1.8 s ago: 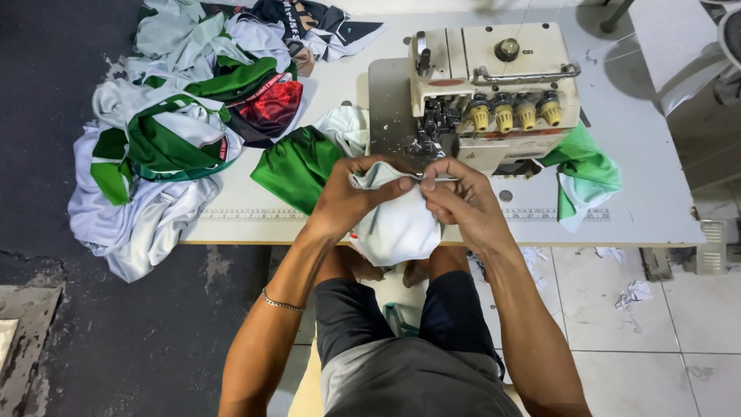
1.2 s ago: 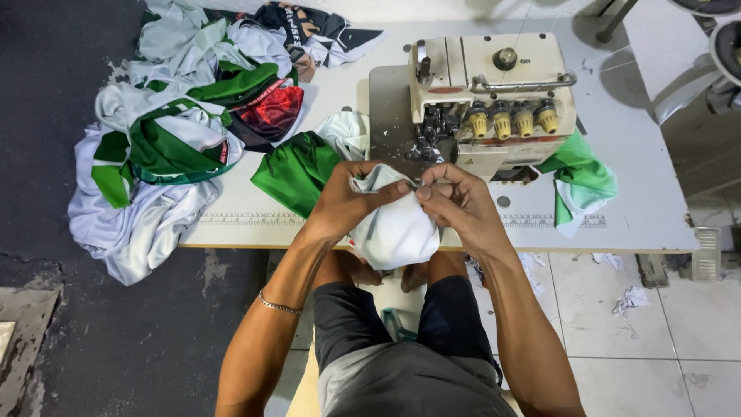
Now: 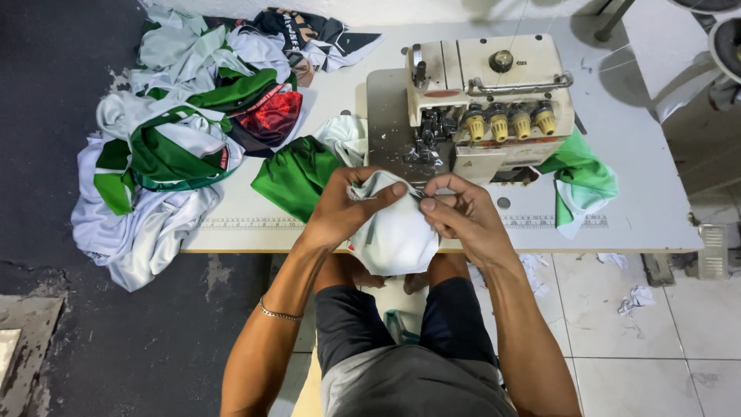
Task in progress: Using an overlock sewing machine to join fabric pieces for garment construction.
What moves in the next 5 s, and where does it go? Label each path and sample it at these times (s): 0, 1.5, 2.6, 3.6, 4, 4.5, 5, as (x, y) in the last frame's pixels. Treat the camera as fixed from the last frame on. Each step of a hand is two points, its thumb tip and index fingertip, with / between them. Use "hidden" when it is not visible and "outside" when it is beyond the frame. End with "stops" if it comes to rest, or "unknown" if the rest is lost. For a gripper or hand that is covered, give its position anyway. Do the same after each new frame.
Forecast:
black thread snips: (431, 197) (426, 198) (423, 209) (432, 212) (437, 216) (434, 208) (412, 204)
left hand: (409, 190)/(405, 194) (413, 200)/(406, 204) (409, 212)/(413, 205) (408, 211)/(412, 202) (380, 180)/(387, 177) (398, 192)/(367, 179) (402, 207)/(371, 182)
right hand: (423, 203)/(424, 196) (420, 203)/(420, 202) (423, 214)/(423, 208) (417, 213)/(418, 208) (404, 213)/(414, 221) (408, 204)/(412, 203) (414, 214)/(413, 202)

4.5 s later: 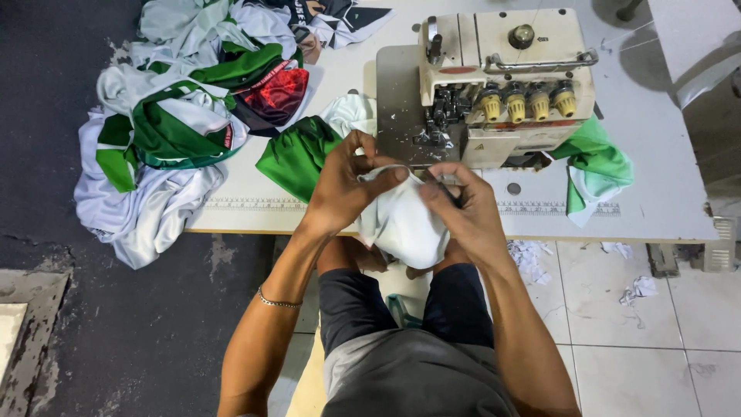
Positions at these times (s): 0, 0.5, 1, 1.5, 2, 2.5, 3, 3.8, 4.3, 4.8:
black thread snips: (446, 189) (423, 184) (432, 187) (418, 189) (429, 187) (441, 192) (423, 183) (424, 185) (422, 179) (425, 185)
left hand: (409, 172)/(377, 158) (413, 187)/(381, 160) (409, 193)/(376, 161) (411, 201)/(382, 165) (413, 198)/(388, 164) (397, 167)/(398, 154) (401, 174)/(404, 162) (398, 174)/(402, 165) (402, 178)/(406, 167) (405, 187)/(409, 177)
right hand: (419, 184)/(422, 183) (425, 194)/(424, 183) (429, 194)/(427, 186) (416, 200)/(419, 191) (424, 196)/(423, 185) (417, 197)/(423, 198) (414, 189)/(413, 180) (417, 194)/(416, 183) stops

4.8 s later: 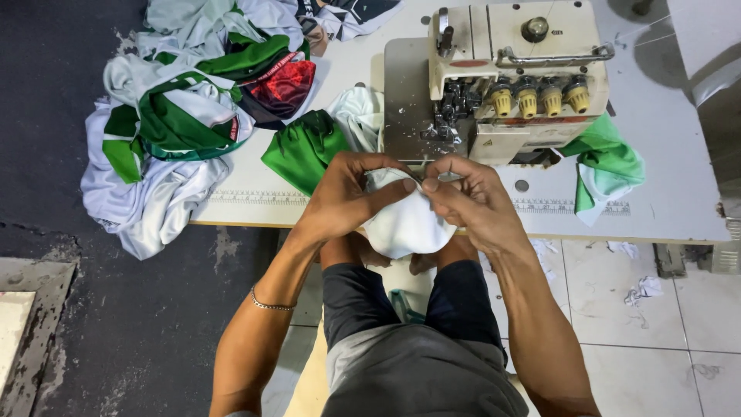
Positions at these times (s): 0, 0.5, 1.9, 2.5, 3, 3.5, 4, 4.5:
black thread snips: (433, 181) (425, 185) (418, 201) (456, 190) (450, 188) (423, 182) (405, 182) (457, 181)
left hand: (413, 183)/(417, 173) (419, 192)/(421, 179) (418, 219)/(418, 213) (402, 179)/(411, 167) (388, 155)/(401, 155) (391, 156)/(409, 155) (382, 156)/(406, 152) (390, 172)/(396, 164)
right hand: (427, 185)/(425, 179) (417, 195)/(418, 184) (416, 211)/(418, 203) (421, 184)/(429, 196) (414, 186)/(424, 199) (410, 189)/(407, 184) (425, 171)/(415, 176) (423, 177)/(428, 171)

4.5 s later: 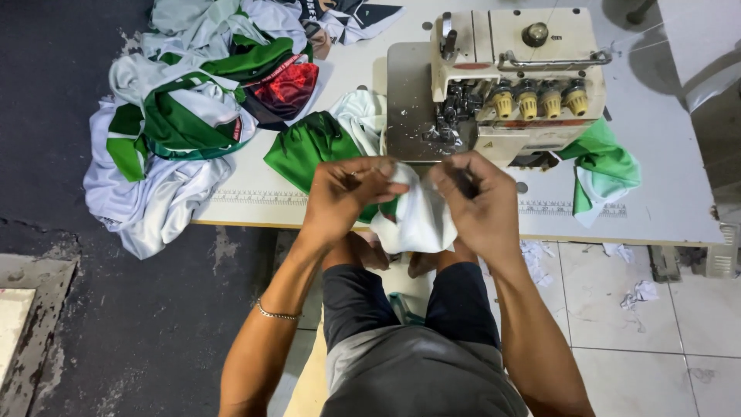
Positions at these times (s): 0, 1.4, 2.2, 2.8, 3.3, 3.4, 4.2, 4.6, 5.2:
green and white jersey: (368, 176) (349, 132) (359, 132) (360, 144) (352, 114) (369, 110) (358, 136) (346, 94) (401, 137)
black thread snips: (461, 181) (459, 151) (481, 162) (645, 203) (603, 203) (595, 204) (532, 205) stops
left hand: (395, 171)/(400, 164) (420, 155)/(425, 150) (405, 146)/(418, 152) (277, 56)/(295, 60) (339, 64)/(371, 54) (417, 70)/(415, 82) (430, 132)/(439, 93) (346, 9)/(351, 10) (414, 95)/(426, 102)
right hand: (427, 177)/(432, 171) (453, 148)/(447, 146) (467, 152)/(469, 150) (631, 200)/(629, 199) (590, 190)/(600, 189) (534, 191)/(538, 185) (438, 116)/(436, 114) (401, 149)/(404, 147) (470, 140)/(470, 113)

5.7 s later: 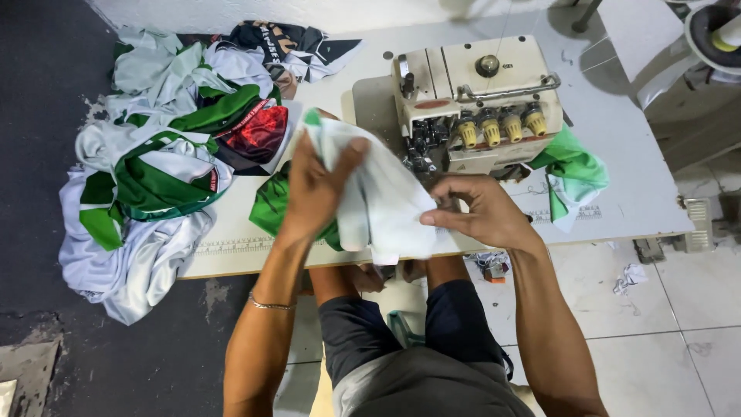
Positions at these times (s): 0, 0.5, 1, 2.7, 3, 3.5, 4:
green and white jersey: (365, 203) (351, 210) (315, 206) hidden (246, 60) stops
small white and green fabric piece with red trim: hidden hidden hidden hidden (354, 224) (357, 247) (359, 248)
dark green and white garment with red label: (164, 177) (164, 177) (164, 177) (164, 177) (164, 177) (164, 177) (175, 155)
left hand: (367, 143)/(354, 141) (317, 137)/(304, 123) (144, 119)/(145, 113) unknown
right hand: (424, 218)/(427, 208) (438, 199)/(433, 193) (460, 188)/(458, 189) (394, 231)/(386, 212) (355, 215)/(351, 187) (363, 228)/(356, 214) (386, 233)/(377, 226)

